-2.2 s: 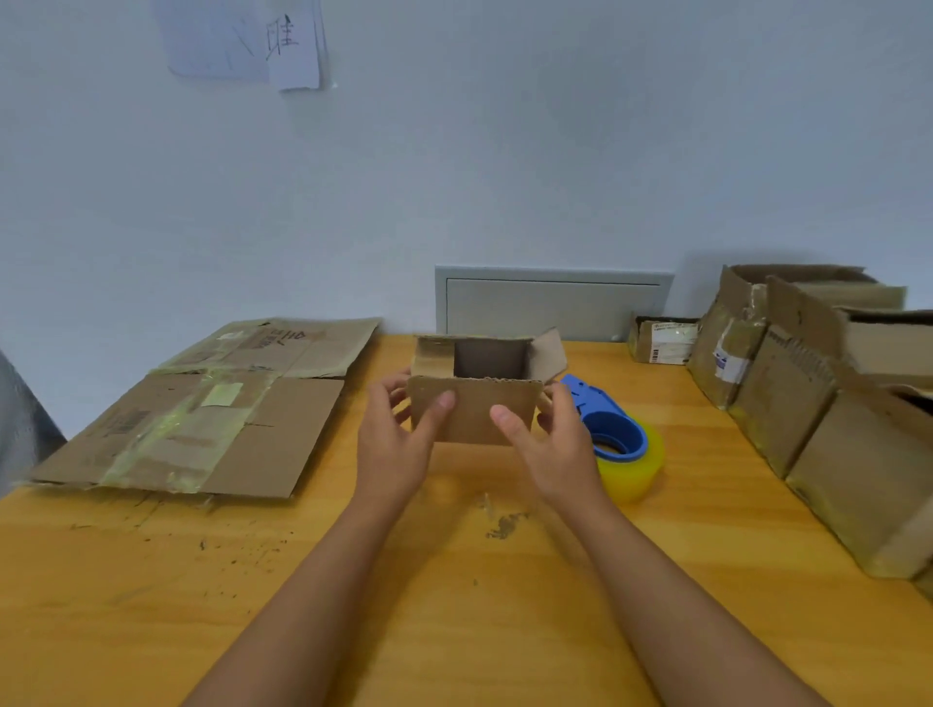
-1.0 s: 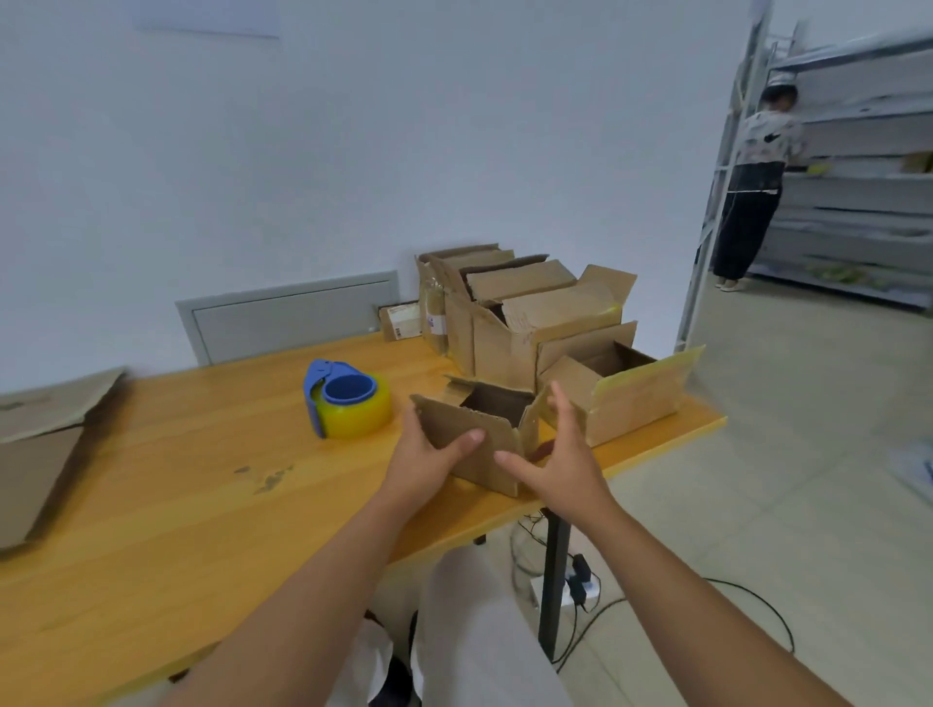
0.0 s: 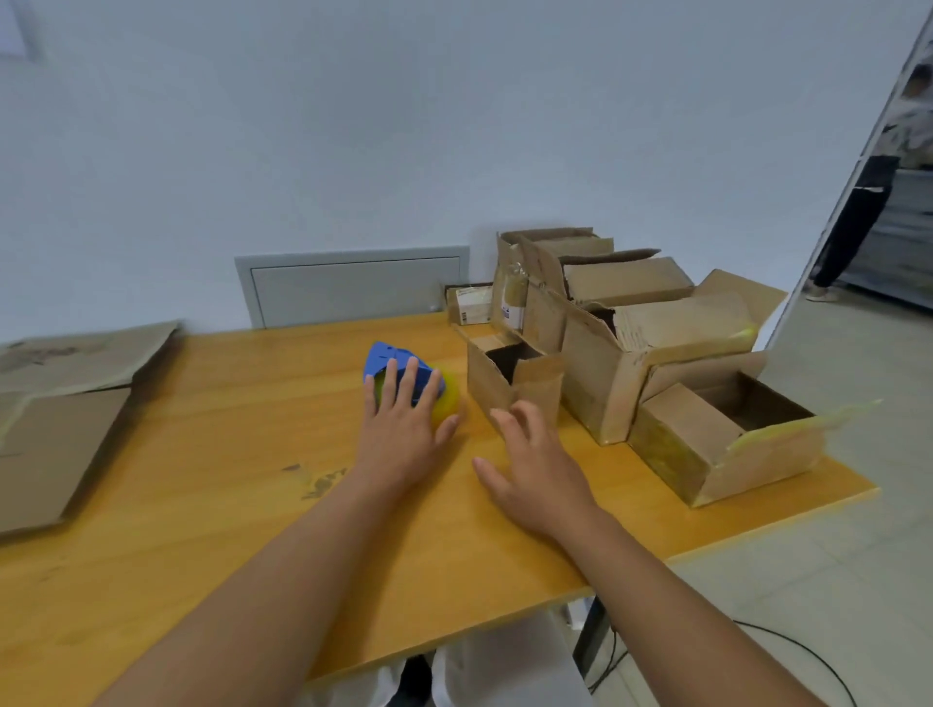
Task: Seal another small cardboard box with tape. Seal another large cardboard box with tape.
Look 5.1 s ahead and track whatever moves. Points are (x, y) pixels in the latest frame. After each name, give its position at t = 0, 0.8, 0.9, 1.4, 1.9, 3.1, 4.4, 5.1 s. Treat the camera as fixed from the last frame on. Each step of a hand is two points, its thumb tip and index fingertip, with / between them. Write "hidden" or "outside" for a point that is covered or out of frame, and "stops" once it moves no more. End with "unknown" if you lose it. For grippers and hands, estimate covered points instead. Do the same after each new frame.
small open cardboard box: (515, 379) (490, 326) (488, 324) (482, 316) stops
large printed cardboard box: (66, 415) (66, 415) (66, 415) (66, 415) (66, 415) outside (41, 326) (106, 389)
left hand: (459, 410)/(436, 367) (448, 413)/(434, 383) (447, 413)/(434, 383) (448, 412)/(433, 381) (364, 392)/(335, 352) (29, 454)/(19, 449) outside outside
right hand: (475, 454)/(492, 403) (462, 380)/(466, 356) (460, 377)/(465, 353) (459, 369)/(466, 345) (390, 352)/(400, 310) (65, 444)/(91, 394) (237, 301)/(273, 262) (272, 282)/(340, 262)

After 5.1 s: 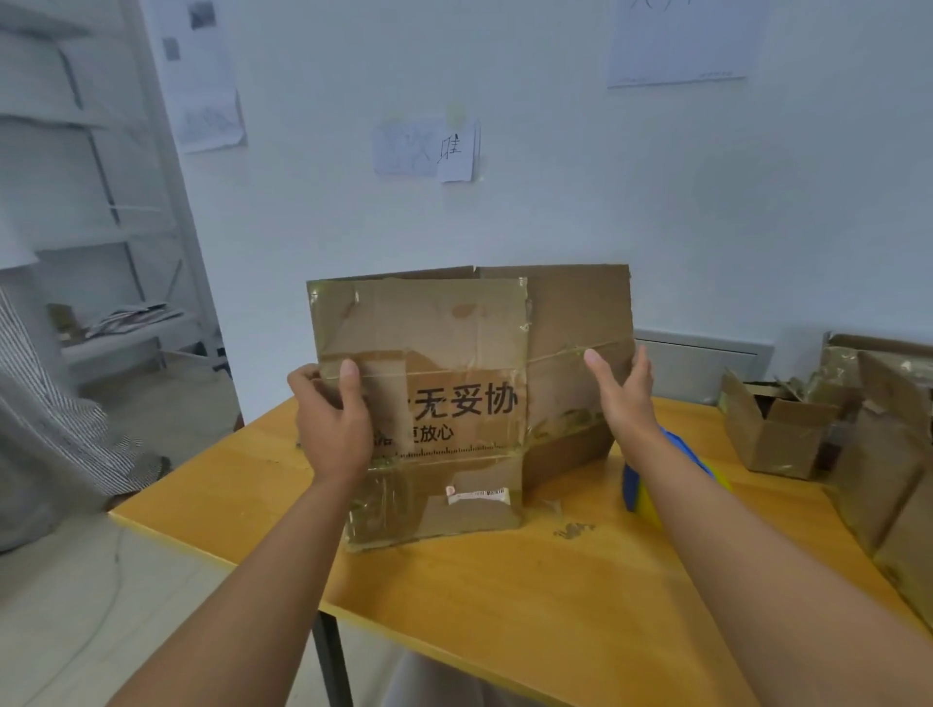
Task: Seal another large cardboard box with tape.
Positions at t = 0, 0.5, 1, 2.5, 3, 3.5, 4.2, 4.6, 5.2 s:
large printed cardboard box: (474, 401) (472, 399) (482, 424) (493, 434) (502, 434) (502, 434) (505, 437) (512, 439) (511, 447)
left hand: (345, 364)/(330, 377) (386, 351)/(300, 339) (419, 360)/(350, 332) (457, 409)/(365, 338) (459, 407)/(385, 330) (450, 401)/(395, 322) (458, 386)/(418, 313) (468, 403)/(436, 329) (458, 381)/(445, 366)
right hand: (588, 351)/(641, 343) (584, 340)/(636, 337) (580, 358)/(618, 349) (552, 403)/(658, 347) (536, 409)/(638, 333) (525, 415)/(615, 327) (542, 401)/(615, 323) (554, 405)/(606, 333) (563, 392)/(580, 374)

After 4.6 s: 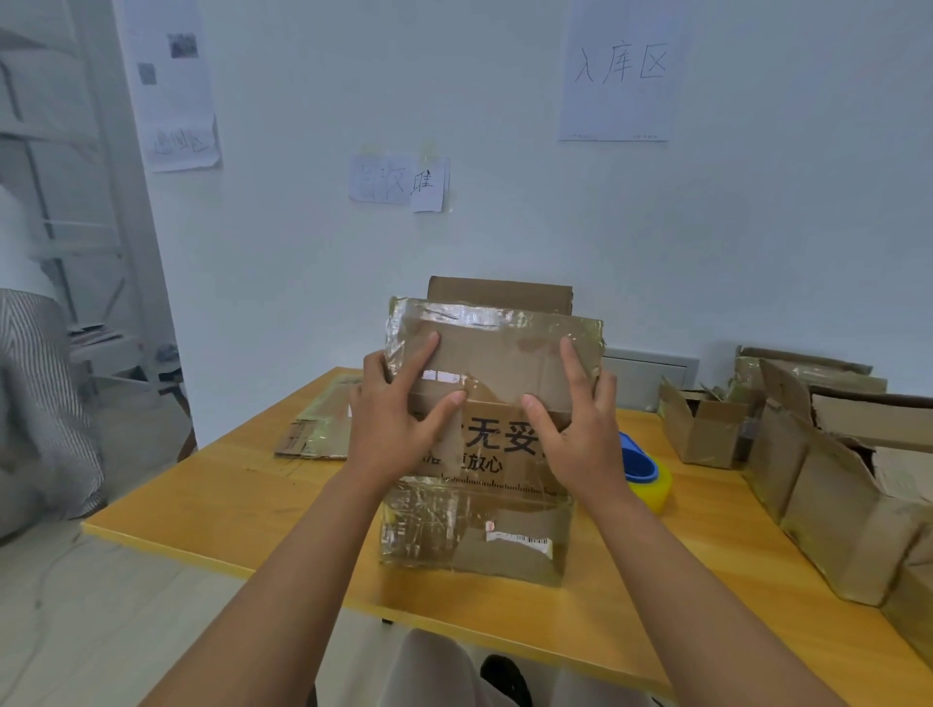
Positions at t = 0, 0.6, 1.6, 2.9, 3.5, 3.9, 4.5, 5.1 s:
large printed cardboard box: (484, 440) (483, 445) (491, 408) (489, 410) (492, 413) (493, 414) (489, 415) (482, 423)
left hand: (459, 393)/(432, 331) (447, 378)/(433, 367) (442, 346)/(424, 305) (461, 325)/(441, 289) (476, 371)/(459, 345) (477, 350)/(460, 338) (466, 353)/(454, 346) (466, 332)/(457, 332)
right hand: (529, 395)/(570, 335) (535, 386)/(547, 373) (549, 365)/(549, 366) (550, 365)/(547, 373) (532, 365)/(554, 337) (530, 351)/(543, 337) (527, 353)/(535, 345) (528, 358)/(542, 348)

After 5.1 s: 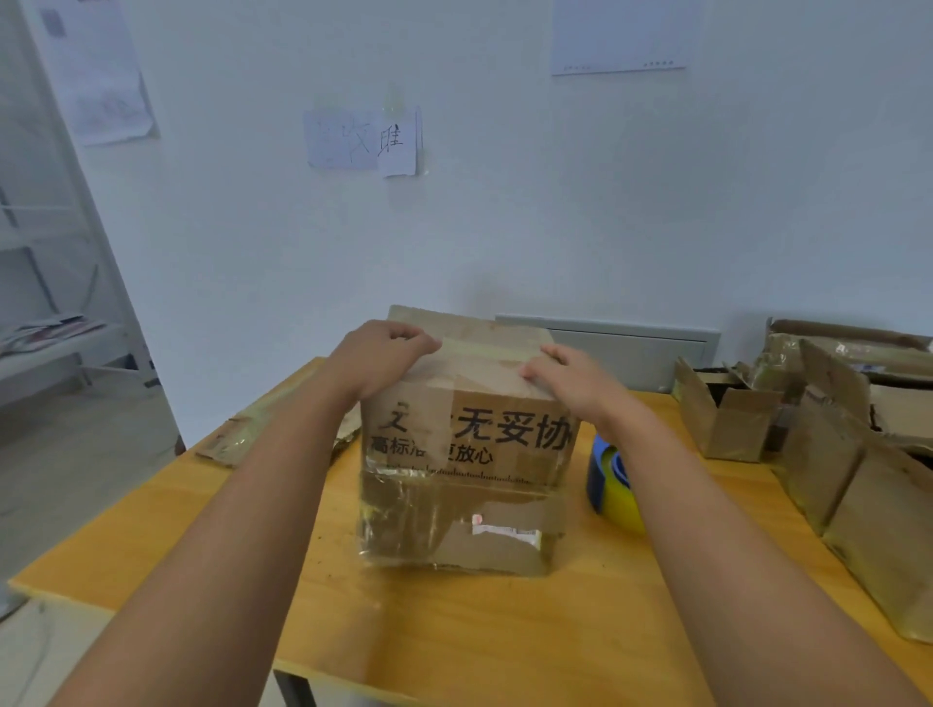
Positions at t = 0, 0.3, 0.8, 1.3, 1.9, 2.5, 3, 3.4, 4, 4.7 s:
large printed cardboard box: (466, 440) (481, 440) (486, 442) (487, 438) (478, 440) (478, 430) stops
blue tape dispenser with yellowish tape roll: (618, 485) (618, 485) (641, 477) (642, 435) (540, 284) (503, 277) (488, 282) (494, 284) (491, 286) (507, 272)
left hand: (439, 335)/(430, 333) (460, 372)/(439, 347) (528, 379)/(492, 350) (550, 386)/(492, 347) (516, 380)/(489, 344) (416, 285)/(434, 304) (428, 255)/(445, 280) (432, 295)/(440, 290) (435, 302)/(437, 305) (376, 298)/(380, 300)
right hand: (519, 362)/(537, 343) (525, 361)/(541, 337) (617, 407)/(619, 403) (638, 422)/(639, 388) (554, 257)/(577, 239) (530, 245)/(535, 234) (518, 258)/(517, 247) (520, 259)/(522, 248) (515, 260)/(516, 246) (514, 240)/(517, 226)

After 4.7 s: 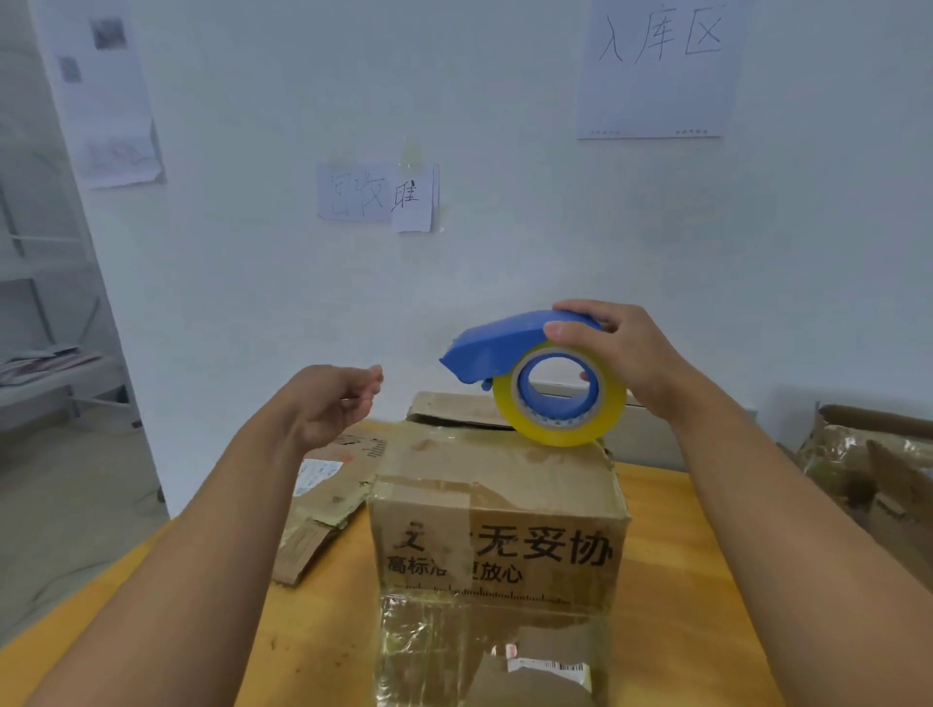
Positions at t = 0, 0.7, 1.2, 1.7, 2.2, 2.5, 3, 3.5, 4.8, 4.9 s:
large printed cardboard box: (499, 544) (499, 544) (498, 542) (492, 542) (495, 545) (499, 553) (504, 564) (517, 550) (504, 539) (502, 542)
blue tape dispenser with yellowish tape roll: (545, 376) (525, 394) (525, 397) (519, 396) (522, 397) (520, 398) (606, 412) (606, 456) (607, 458) (639, 469)
left hand: (382, 375)/(387, 378) (384, 433)/(381, 439) (398, 461)/(394, 460) (428, 454)/(424, 413) (427, 437)/(409, 416) (448, 452)/(440, 408) (447, 472)/(438, 430) (479, 500)/(468, 443) (520, 486)/(503, 447) (519, 488)/(507, 450)
right hand: (547, 325)/(547, 305) (515, 346)/(517, 323) (513, 349)/(515, 327) (508, 344)/(519, 320) (518, 348)/(539, 340) (513, 348)/(533, 340) (587, 361)/(596, 356) (589, 434)/(603, 397) (587, 414)/(606, 419) (618, 424)/(634, 429)

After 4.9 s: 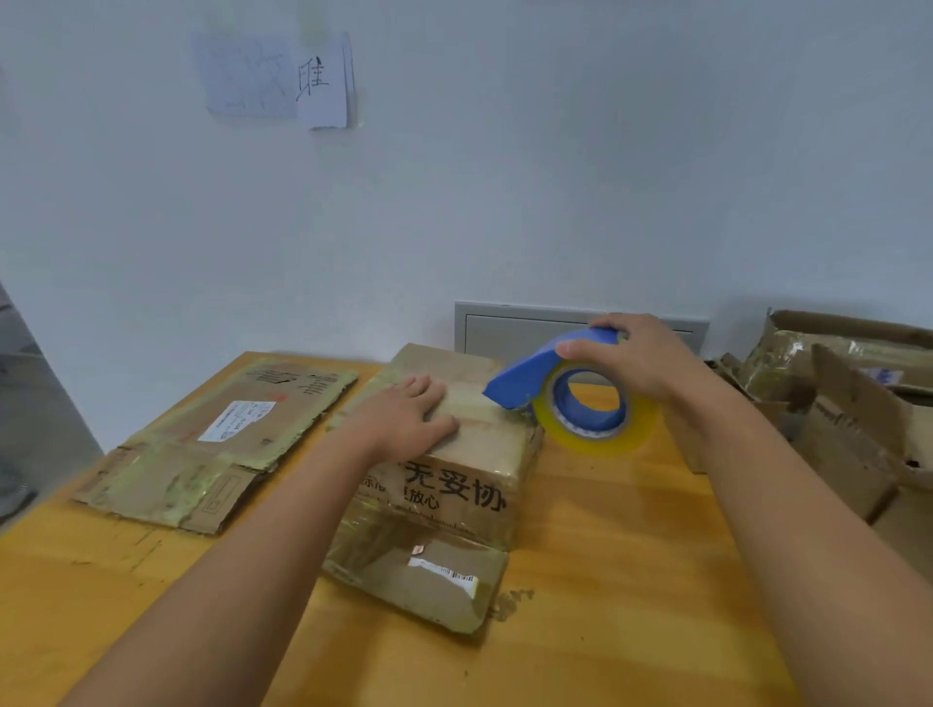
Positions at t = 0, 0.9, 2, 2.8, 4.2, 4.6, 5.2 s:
large printed cardboard box: (437, 474) (437, 453) (454, 460) (464, 432) (490, 421) (490, 421) (502, 423)
blue tape dispenser with yellowish tape roll: (580, 389) (578, 438) (612, 528) (648, 475) stops
left hand: (457, 417)/(446, 378) (518, 450)/(521, 392) (515, 456)/(534, 406) (541, 444)/(522, 413) (511, 452)/(518, 400) (518, 436)/(508, 400) (505, 429)/(512, 405)
right hand: (557, 342)/(576, 346) (575, 402)/(611, 381) (572, 465)/(614, 466) (637, 438)/(683, 436) (639, 450)/(692, 444) stops

